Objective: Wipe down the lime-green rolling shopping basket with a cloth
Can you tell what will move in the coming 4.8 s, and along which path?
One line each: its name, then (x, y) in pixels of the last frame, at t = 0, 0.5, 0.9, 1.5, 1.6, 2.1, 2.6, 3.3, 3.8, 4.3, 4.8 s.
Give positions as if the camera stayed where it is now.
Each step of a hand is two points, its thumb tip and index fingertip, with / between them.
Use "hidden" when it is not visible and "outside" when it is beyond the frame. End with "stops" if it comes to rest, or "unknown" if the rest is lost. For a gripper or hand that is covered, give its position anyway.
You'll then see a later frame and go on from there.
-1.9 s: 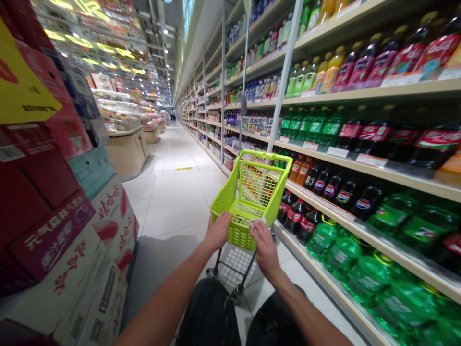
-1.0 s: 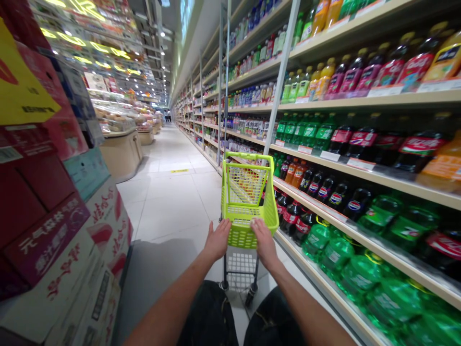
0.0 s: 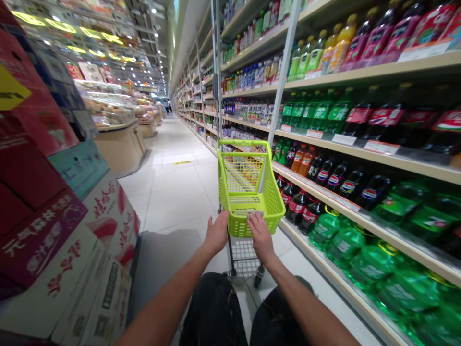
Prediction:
small white cloth: (253, 214) (260, 232) (273, 223) (274, 226) (275, 216) (245, 221) (240, 237) (261, 210) (263, 210) (260, 212) (271, 208)
left hand: (220, 232)/(229, 214) (236, 232)/(246, 218) (236, 235)/(247, 218) (234, 236)/(246, 217) (234, 236)/(245, 217) (221, 234)/(230, 214) (215, 238)/(224, 216) (232, 230)/(241, 215) (239, 230)/(245, 216) stops
right hand: (254, 235)/(243, 227) (264, 241)/(255, 233) (275, 239)/(268, 225) (278, 239)/(271, 224) (278, 236)/(272, 220) (249, 239)/(239, 228) (238, 242)/(229, 237) (264, 223)/(254, 213) (272, 221)/(261, 213) (269, 221)/(258, 212) (272, 216)/(263, 207)

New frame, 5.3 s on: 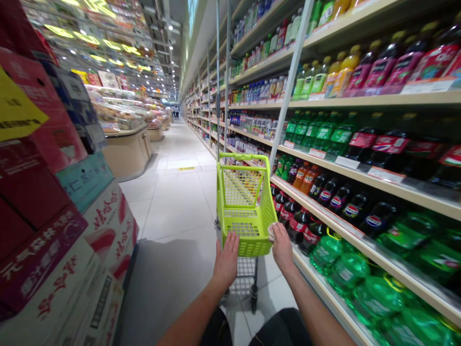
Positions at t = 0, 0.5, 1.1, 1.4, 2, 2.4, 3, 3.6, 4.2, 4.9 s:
small white cloth: (272, 232) (272, 231) (259, 229) (271, 231) (252, 234) (237, 237) (240, 240) (229, 239) (241, 240) (243, 241)
left hand: (229, 258)/(239, 236) (229, 259)/(237, 237) (228, 256)/(233, 235) (227, 257)/(233, 236) (258, 243)/(261, 232) (237, 241)/(243, 234) (234, 243)/(241, 236) (221, 252)/(229, 240) (239, 242)/(245, 235) (241, 240)/(245, 240)
right hand: (272, 236)/(265, 225) (272, 237)/(265, 224) (263, 242)/(254, 230) (271, 237)/(265, 225) (258, 234)/(259, 222) (262, 239)/(263, 227) (258, 246)/(253, 239) (262, 246)/(258, 238) (262, 246)/(260, 241) (267, 247)/(264, 240)

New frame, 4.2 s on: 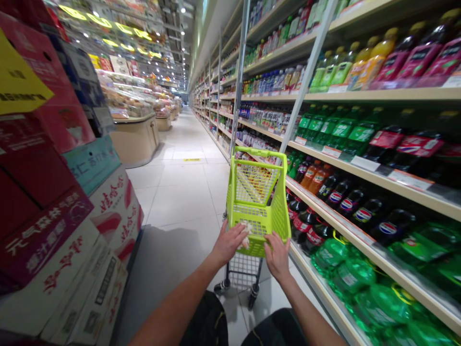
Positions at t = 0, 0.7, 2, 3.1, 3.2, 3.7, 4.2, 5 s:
lime-green rolling shopping basket: (258, 201) (257, 202) (223, 204) (222, 206) (222, 207) (223, 205) (226, 205) (227, 204)
small white cloth: (244, 235) (247, 236) (239, 222) (197, 196) (206, 203) (250, 224) (265, 232) (245, 219)
left hand: (242, 237)/(248, 231) (244, 236)/(248, 236) (231, 223)/(240, 219) (200, 204)/(207, 196) (203, 207)/(211, 200) (246, 229)/(253, 223) (264, 234)/(269, 230) (242, 223)/(248, 219)
right hand: (266, 243)/(263, 238) (270, 245)/(267, 238) (259, 241)/(255, 233) (272, 239)/(267, 230) (271, 239)/(267, 229) (280, 234)/(278, 223) unknown

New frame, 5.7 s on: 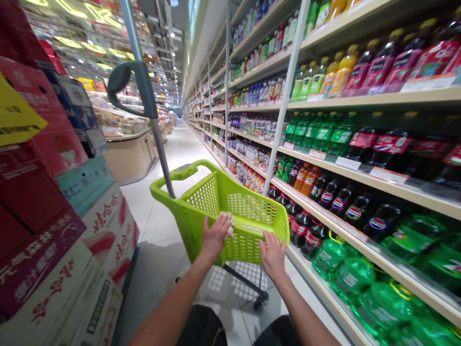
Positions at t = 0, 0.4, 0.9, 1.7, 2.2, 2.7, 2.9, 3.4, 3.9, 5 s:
small white cloth: (229, 226) (210, 211) (212, 213) (216, 212) (237, 226) (249, 233) (229, 219) (236, 220) (247, 227) (186, 200)
left hand: (219, 227)/(228, 221) (204, 220)/(212, 209) (205, 219)/(214, 210) (205, 217)/(216, 210) (227, 227)/(236, 221) (242, 234)/(249, 228) (226, 225)/(234, 217) (235, 227)/(242, 220) (242, 231)/(249, 224) (185, 209)/(192, 199)
right hand: (262, 241)/(262, 232) (265, 242)/(263, 233) (264, 241)/(262, 231) (264, 243)/(261, 232) (264, 243)/(261, 232) (265, 243)/(262, 231) (266, 241)/(264, 229) (272, 238)/(273, 225) (279, 234)/(279, 223) (261, 239)/(258, 230)

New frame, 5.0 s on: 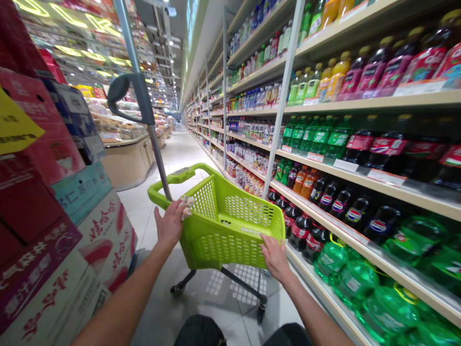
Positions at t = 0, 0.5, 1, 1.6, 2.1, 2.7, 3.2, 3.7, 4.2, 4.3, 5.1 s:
small white cloth: (187, 206) (190, 204) (222, 216) (230, 226) (228, 223) (232, 229) (213, 218) (240, 239) (282, 251) (267, 248) (260, 240)
left hand: (185, 215)/(192, 205) (190, 215)/(197, 204) (219, 226)/(228, 218) (227, 233)/(237, 225) (227, 230)/(235, 223) (229, 234)/(237, 227) (208, 226)/(217, 217) (229, 241)/(233, 225) (215, 227)/(214, 227) (217, 228)/(217, 229) (227, 229)/(231, 230)
right hand: (263, 245)/(259, 235) (262, 246)/(259, 235) (262, 246)/(260, 236) (265, 244)/(262, 232) (264, 243)/(263, 231) (263, 243)/(261, 232) (264, 245)/(261, 234) (242, 246)/(240, 229) (284, 258)/(274, 242) (272, 255)/(262, 240) (266, 248)/(258, 238)

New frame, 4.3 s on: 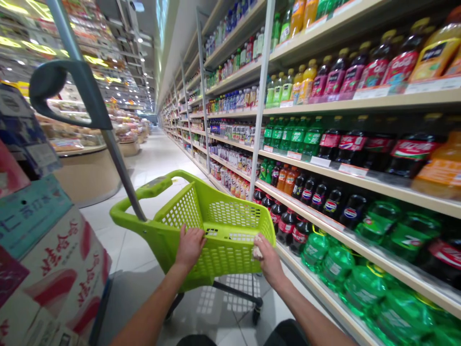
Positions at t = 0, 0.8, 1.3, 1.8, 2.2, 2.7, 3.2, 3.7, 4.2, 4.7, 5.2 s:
lime-green rolling shopping basket: (203, 231) (210, 229) (218, 235) (224, 238) (225, 237) (221, 246) (225, 241) (227, 240) (227, 240) (226, 237) (227, 234)
small white cloth: (257, 250) (250, 243) (230, 247) (221, 243) (172, 242) (147, 158) (151, 178) (183, 268) (192, 265) (219, 256) (244, 247)
left hand: (204, 237)/(204, 238) (215, 237)/(219, 237) (212, 240)/(219, 235) (161, 230)/(169, 222) (156, 233)/(170, 221) (157, 232)/(173, 220) (158, 232)/(174, 219) (156, 234)/(174, 221) (156, 235)/(173, 221) (189, 254)/(201, 234) (216, 256)/(227, 238)
right hand: (262, 257)/(251, 242) (256, 250)/(247, 242) (235, 252)/(227, 238) (221, 243)/(214, 235) (175, 242)/(168, 233) (154, 181)/(138, 176) (159, 199)/(147, 195) (186, 280)/(179, 275) (196, 276)/(186, 272) (222, 268)/(212, 262) (244, 263)/(234, 254)

